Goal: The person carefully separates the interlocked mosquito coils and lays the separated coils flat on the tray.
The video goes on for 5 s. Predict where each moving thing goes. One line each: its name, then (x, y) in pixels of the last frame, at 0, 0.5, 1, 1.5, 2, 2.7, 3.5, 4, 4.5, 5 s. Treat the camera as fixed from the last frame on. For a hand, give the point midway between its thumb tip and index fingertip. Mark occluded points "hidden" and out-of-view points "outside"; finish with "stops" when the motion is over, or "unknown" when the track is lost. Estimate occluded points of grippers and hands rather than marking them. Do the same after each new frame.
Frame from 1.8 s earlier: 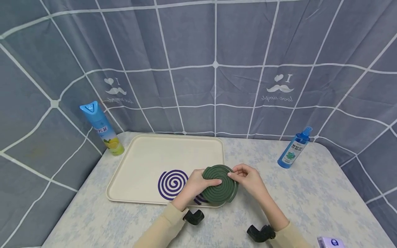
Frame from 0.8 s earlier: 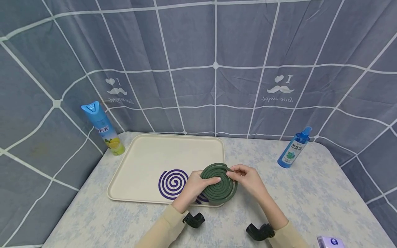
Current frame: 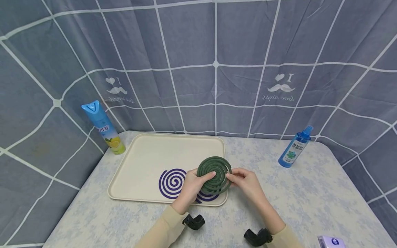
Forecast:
green spiral mosquito coil: (214, 175) (219, 184) (213, 173) (214, 175) (216, 192) (215, 188) (212, 182) (213, 183) (212, 182) (210, 175)
green spiral mosquito coil: (215, 175) (220, 184) (215, 173) (216, 175) (219, 193) (218, 190) (215, 182) (216, 183) (215, 182) (218, 188)
left hand: (214, 173) (219, 181) (211, 169) (212, 170) (211, 176) (208, 173) (203, 168) (206, 171) (206, 170) (205, 165)
right hand: (225, 175) (224, 173) (222, 171) (222, 173) (223, 183) (222, 180) (222, 181) stops

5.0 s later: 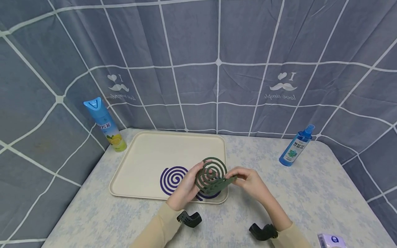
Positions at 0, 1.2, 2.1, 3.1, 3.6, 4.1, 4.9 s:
green spiral mosquito coil: (211, 173) (213, 185) (210, 177) (206, 168) (197, 157) (179, 146) (177, 153)
green spiral mosquito coil: (219, 185) (236, 183) (235, 175) (233, 173) (227, 162) (222, 156) (220, 156)
left hand: (206, 163) (212, 171) (205, 163) (195, 159) (182, 154) (166, 145) (169, 155)
right hand: (226, 180) (234, 167) (236, 160) (236, 163) (233, 157) (231, 151) (229, 150)

